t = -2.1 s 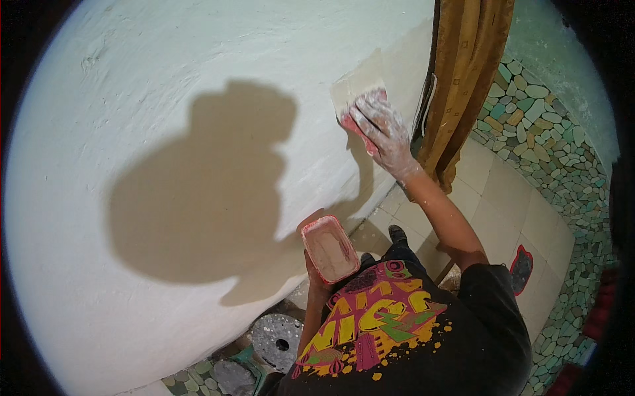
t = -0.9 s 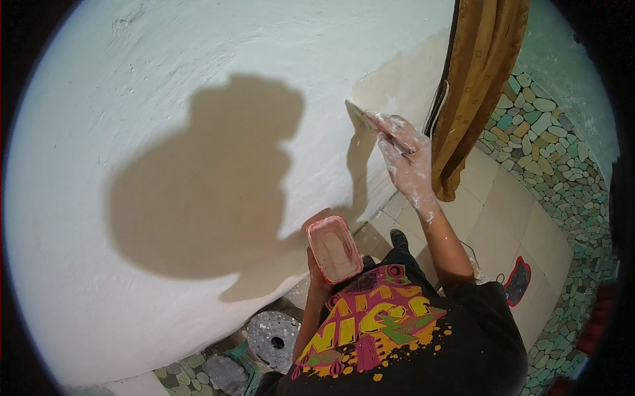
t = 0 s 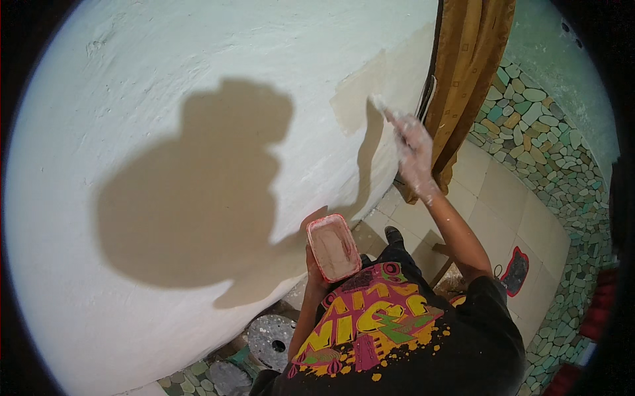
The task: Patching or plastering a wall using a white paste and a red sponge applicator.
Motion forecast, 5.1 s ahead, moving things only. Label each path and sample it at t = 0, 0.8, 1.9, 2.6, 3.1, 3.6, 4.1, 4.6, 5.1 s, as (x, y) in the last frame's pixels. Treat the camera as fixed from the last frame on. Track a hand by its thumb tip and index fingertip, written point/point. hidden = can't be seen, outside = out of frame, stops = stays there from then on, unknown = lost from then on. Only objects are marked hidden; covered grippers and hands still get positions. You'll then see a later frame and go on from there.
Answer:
red plaster spreader with white blade: (388, 115) (356, 116) (377, 119) (388, 147) (400, 103) (374, 156) (394, 126) (402, 92) (335, 157)
red rectangular tub of paste: hidden (332, 249) (330, 246) (337, 239) (343, 238) (345, 236) (343, 238) (337, 236) (316, 239)
right hand: (390, 138)/(384, 119) (371, 133)/(351, 104) (384, 133)/(366, 113) (389, 158)/(380, 144) (404, 120)/(396, 98) (386, 162)/(371, 150) (392, 137)/(386, 122) (405, 110)/(402, 90) (336, 170)/(333, 147)

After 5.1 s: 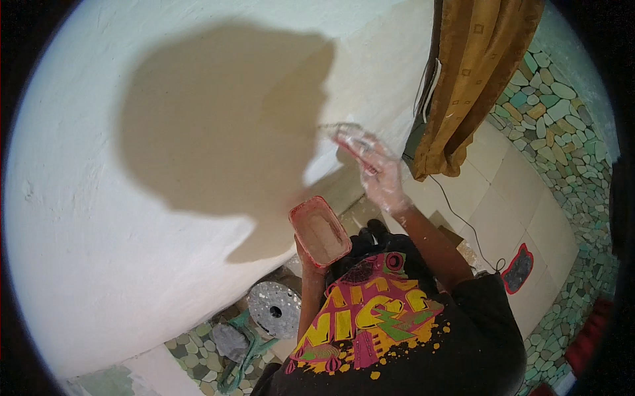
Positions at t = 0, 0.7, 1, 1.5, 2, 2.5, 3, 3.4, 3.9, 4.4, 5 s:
red plaster spreader with white blade: (348, 146) (356, 158) (385, 142) (363, 121) (410, 106) (367, 140) (388, 119) (389, 123) (382, 139) (402, 80) (382, 129)
red rectangular tub of paste: (319, 232) (314, 232) (321, 244) (302, 245) (329, 241) (329, 239) (352, 218) (347, 215) (342, 213) (341, 219) (333, 224)
left hand: (295, 228)/(313, 213) (290, 228)/(308, 214) (299, 237)/(319, 226) (282, 239)/(300, 229) (306, 236)/(326, 222) (307, 233)/(327, 220) (329, 213)/(346, 201) (324, 211)/(343, 199) (322, 209)/(340, 197) (318, 216)/(336, 202) (312, 222)/(328, 208)
right hand: (348, 162)/(346, 133) (366, 172)/(352, 155) (386, 158)/(377, 143) (360, 135)/(351, 122) (413, 127)/(407, 106) (378, 147)/(366, 126) (393, 133)/(386, 107) (393, 142)/(386, 126) (387, 150)/(380, 134) (405, 94)/(401, 69) (389, 140)/(378, 121)

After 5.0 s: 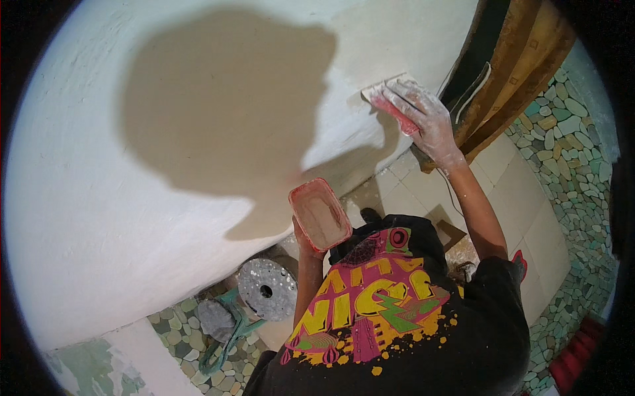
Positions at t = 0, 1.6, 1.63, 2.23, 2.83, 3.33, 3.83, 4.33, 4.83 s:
red plaster spreader with white blade: (392, 101) (379, 113) (386, 103) (340, 110) (346, 102) (367, 52) (295, 127) (371, 124) (362, 126)
red rectangular tub of paste: (319, 215) (318, 213) (318, 213) (315, 221) (318, 215) (304, 219) (303, 225) (314, 218) (323, 206)
left hand: (294, 210)/(315, 195) (292, 208)/(314, 194) (292, 208)/(314, 194) (290, 217)/(312, 202) (292, 211)/(312, 196) (279, 217)/(301, 201) (276, 223)/(296, 206) (287, 216)/(308, 201) (295, 202)/(317, 189)
right hand: (400, 117)/(387, 90) (383, 135)/(375, 111) (386, 126)/(381, 101) (344, 122)/(338, 95) (360, 123)/(341, 104) (366, 81)/(364, 52) (316, 143)/(289, 120) (380, 141)/(362, 127) (366, 134)/(352, 123)

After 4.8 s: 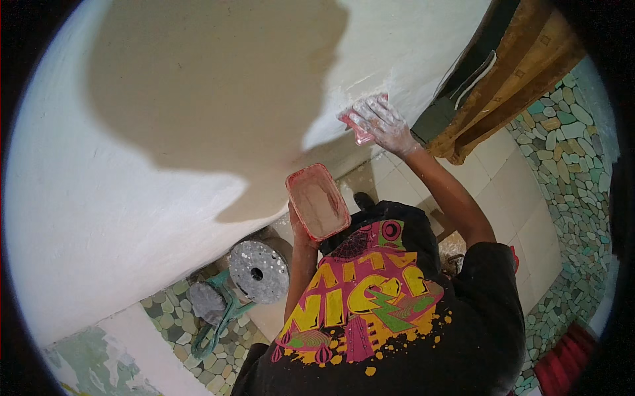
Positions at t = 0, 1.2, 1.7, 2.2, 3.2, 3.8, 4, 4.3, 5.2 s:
red plaster spreader with white blade: (364, 117) (449, 103) (415, 115) (466, 105) (452, 80) (429, 89) (450, 77) (395, 99) (476, 69)
red rectangular tub of paste: (317, 202) (348, 196) (383, 183) (365, 190) (345, 199) (352, 201) (339, 222) (304, 240) (362, 208)
left hand: (288, 197)/(311, 183) (322, 189)/(341, 177) (356, 171)/(386, 162) (341, 180)/(362, 169) (322, 193)/(342, 180) (328, 195)/(351, 182) (331, 204)/(352, 188) (293, 223)/(316, 206) (334, 194)/(361, 180)
right hand: (368, 126)/(353, 114) (442, 107)/(453, 89) (411, 126)/(413, 110) (466, 117)/(462, 107) (445, 90)/(445, 77) (435, 105)/(432, 83) (442, 93)/(445, 70) (403, 110)/(408, 86) (465, 86)/(471, 68)

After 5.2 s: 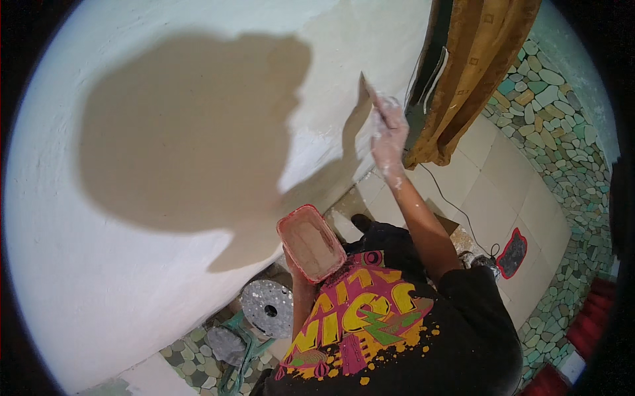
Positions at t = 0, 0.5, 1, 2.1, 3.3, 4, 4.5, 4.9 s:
red plaster spreader with white blade: (375, 99) (379, 102) (366, 105) (332, 137) (370, 116) (378, 126) (368, 123) (370, 129)
red rectangular tub of paste: (312, 244) (308, 240) (311, 241) (302, 248) (312, 232) (325, 229) stops
left hand: (286, 238)/(307, 221) (283, 234)/(303, 219) (285, 233)/(304, 219) (276, 242)/(296, 227) (290, 228)/(309, 214) (301, 225)/(320, 211) stops
right hand: (367, 120)/(370, 101) (375, 118)/(371, 100) (371, 113)/(362, 94) (342, 143)/(322, 128) (372, 127)/(371, 113) (377, 136)/(375, 121) (373, 138)/(366, 125) (374, 142)/(365, 128)

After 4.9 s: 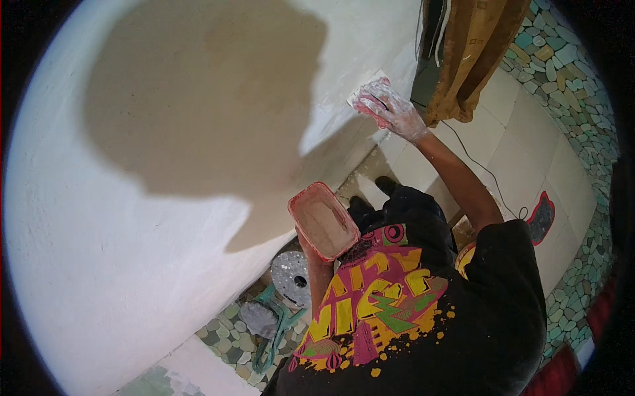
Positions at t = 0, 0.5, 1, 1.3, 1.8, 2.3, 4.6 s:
red plaster spreader with white blade: (370, 99) (353, 98) (389, 110) (377, 89) (394, 75) (368, 121) (349, 124)
red rectangular tub of paste: (323, 222) (322, 225) (332, 221) (327, 221) (323, 218) (325, 222) (315, 235)
left hand: (295, 221)/(316, 201) (292, 222)/(316, 201) (300, 221)/(324, 198) (297, 218)/(318, 199) (293, 218)/(314, 198) (294, 219)/(317, 198) (288, 232)/(306, 214)
right hand: (378, 114)/(363, 99) (365, 110)/(358, 89) (396, 129)/(382, 109) (383, 107)/(367, 91) (397, 96)/(392, 72) (384, 128)/(370, 109) (355, 135)/(346, 117)

